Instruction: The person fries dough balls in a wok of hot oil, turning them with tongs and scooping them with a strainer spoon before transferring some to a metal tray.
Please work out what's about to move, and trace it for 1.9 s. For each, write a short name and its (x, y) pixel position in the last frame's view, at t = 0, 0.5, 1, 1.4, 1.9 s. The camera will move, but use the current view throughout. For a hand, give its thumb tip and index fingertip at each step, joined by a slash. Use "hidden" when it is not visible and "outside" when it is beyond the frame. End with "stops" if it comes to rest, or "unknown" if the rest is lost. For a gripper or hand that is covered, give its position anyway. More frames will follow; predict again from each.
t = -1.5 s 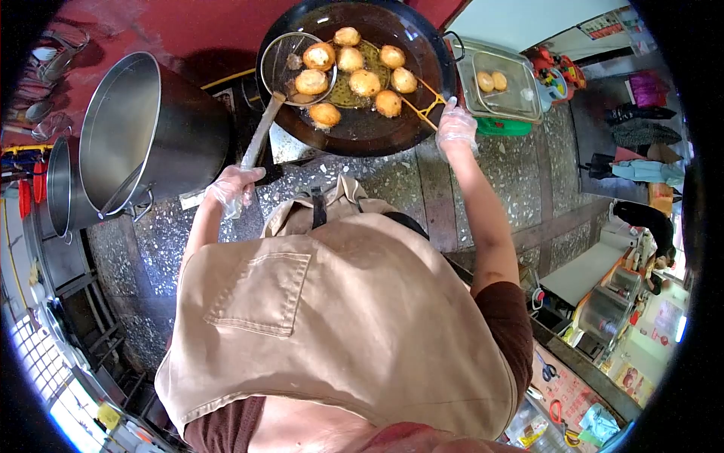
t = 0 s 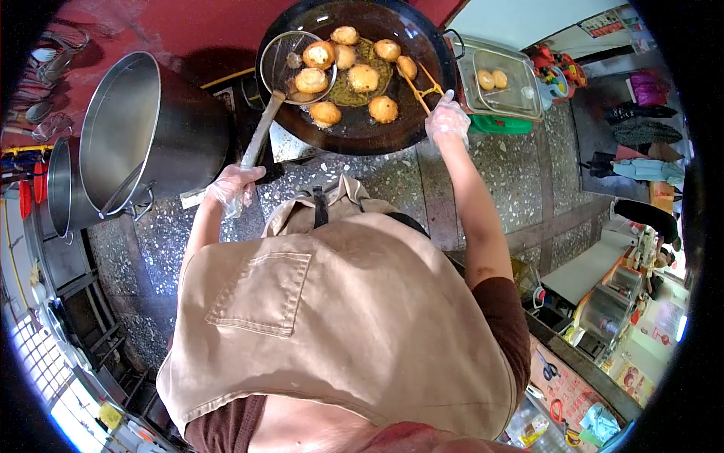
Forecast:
right hand: (439, 113)/(454, 92) (454, 111)/(461, 90) (471, 99)/(463, 81) (462, 103)/(457, 86) (460, 102)/(457, 82)

